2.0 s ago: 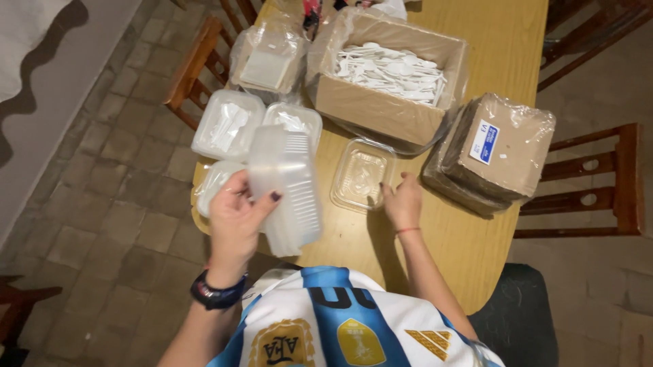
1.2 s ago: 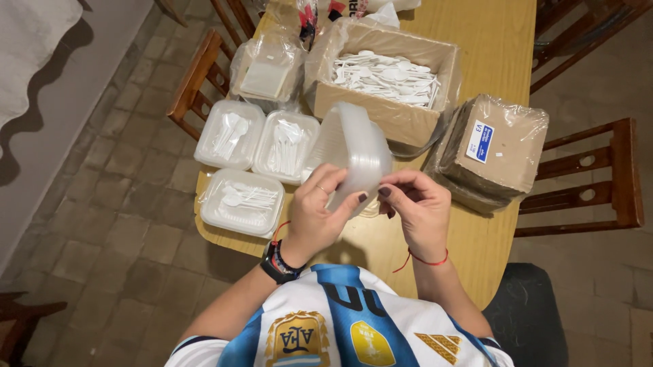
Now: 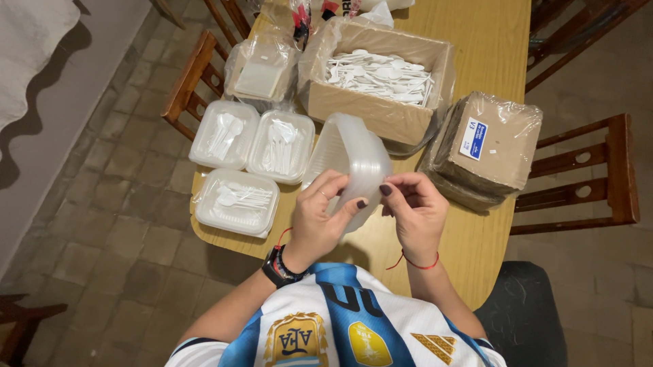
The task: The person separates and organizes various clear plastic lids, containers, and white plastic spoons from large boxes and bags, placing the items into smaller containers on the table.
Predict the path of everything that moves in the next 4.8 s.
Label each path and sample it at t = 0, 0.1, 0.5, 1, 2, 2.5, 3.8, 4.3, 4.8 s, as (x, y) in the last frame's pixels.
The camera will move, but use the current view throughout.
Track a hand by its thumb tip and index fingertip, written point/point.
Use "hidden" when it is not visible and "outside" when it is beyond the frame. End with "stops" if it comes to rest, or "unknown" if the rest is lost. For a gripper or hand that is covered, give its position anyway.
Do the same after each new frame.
stack of clear plastic containers: (349, 166) (349, 171) (356, 194) (358, 232) (340, 211) (336, 179) (369, 141) (370, 150) (377, 134)
stack of whitish plastic containers: hidden hidden hidden hidden (367, 221) (455, 242) (445, 237) stops
left hand: (365, 200)/(358, 182) (362, 194)/(356, 178) (353, 187)/(354, 182) (352, 195)/(355, 203) (343, 182)/(344, 190) (304, 156)/(318, 153) (364, 193)/(358, 184) (367, 201)/(357, 191) (352, 189)/(348, 185)
right hand: (385, 187)/(389, 183) (381, 188)/(386, 180) (366, 196)/(379, 158) (358, 215)/(370, 178) (383, 217)/(385, 181) (491, 232)/(496, 224) (367, 204)/(373, 184) (364, 214)/(363, 197) (366, 201)/(364, 188)

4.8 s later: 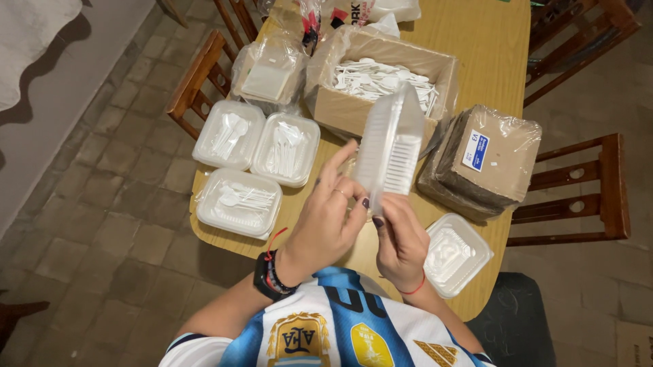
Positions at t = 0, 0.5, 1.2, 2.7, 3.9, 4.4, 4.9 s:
stack of clear plastic containers: (391, 148) (392, 151) (495, 153) (441, 179) (412, 157) (407, 158) (392, 171)
clear plastic container: hidden hidden (374, 144) (357, 185) (355, 172) stops
left hand: (363, 201)/(360, 197) (366, 205)/(367, 206) (324, 176)/(327, 177) (331, 203)/(317, 219) (392, 214)/(391, 205) (394, 221)/(388, 207) (400, 227)/(390, 208)
right hand: (376, 214)/(376, 200) (368, 214)/(373, 203) (510, 208)/(509, 196) (456, 221)/(456, 210) (383, 225)/(389, 209) (394, 223)/(396, 210) (418, 230)/(400, 218)

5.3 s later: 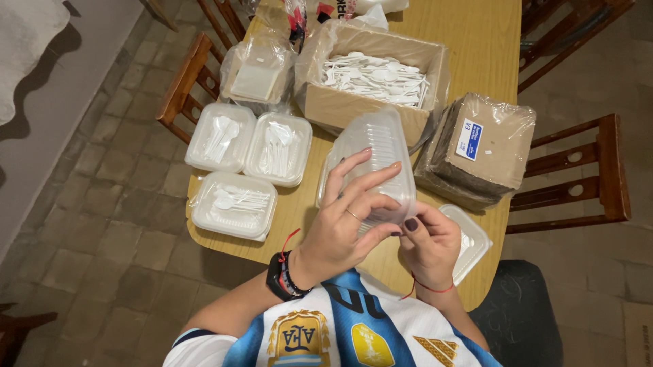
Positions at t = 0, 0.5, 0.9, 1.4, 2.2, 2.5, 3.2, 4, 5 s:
stack of clear plastic containers: (373, 166) (373, 167) (373, 165) (374, 155) (375, 166) (372, 166) (378, 162) (474, 147) (409, 171)
clear plastic container: hidden hidden hidden hidden hidden hidden hidden (378, 141) (349, 177)
left hand: (396, 231)/(389, 206) (401, 236)/(390, 208) (400, 229)/(384, 206) (393, 222)/(377, 215) (386, 218)/(381, 213) (391, 222)/(381, 215) (384, 218)/(379, 214) (328, 178)/(328, 179) (342, 192)/(340, 190)
right hand: (413, 221)/(402, 207) (416, 222)/(400, 208) (411, 223)/(396, 211) (392, 222)/(388, 205) (393, 221)/(387, 207) (392, 223)/(386, 207) (391, 223)/(386, 210) (491, 205)/(484, 194) (440, 204)/(434, 192)

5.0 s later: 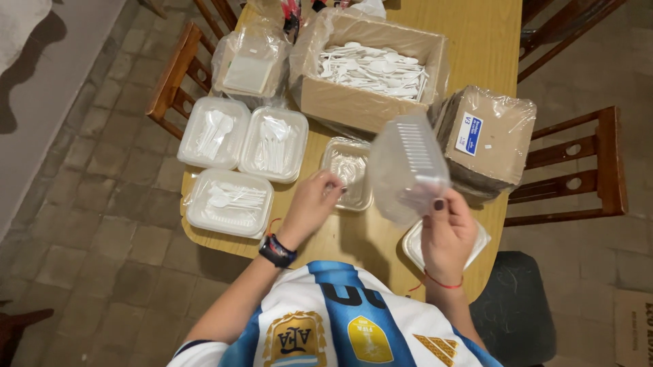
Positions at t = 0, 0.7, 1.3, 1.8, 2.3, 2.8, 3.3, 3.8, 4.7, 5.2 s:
stack of clear plastic containers: (409, 168) (389, 148) (393, 154) (399, 161) (416, 152) (429, 151) (410, 156) (405, 157) (389, 134) (374, 140)
left hand: (339, 188)/(338, 186) (383, 215)/(374, 204) (381, 212)/(379, 206) (372, 205)/(369, 201) (366, 194)/(368, 195) (377, 182)/(377, 186) (364, 184)/(368, 184) (357, 179)/(361, 180) (357, 179)/(359, 171) (360, 182)/(363, 175)
right hand: (440, 203)/(434, 189) (378, 216)/(380, 202) (374, 220)/(379, 203) (369, 214)/(376, 198) (379, 208)/(385, 185) (437, 186)/(477, 167) (384, 241)/(432, 198) (378, 342)/(377, 344) (362, 184)/(376, 166) (370, 180)/(374, 175)

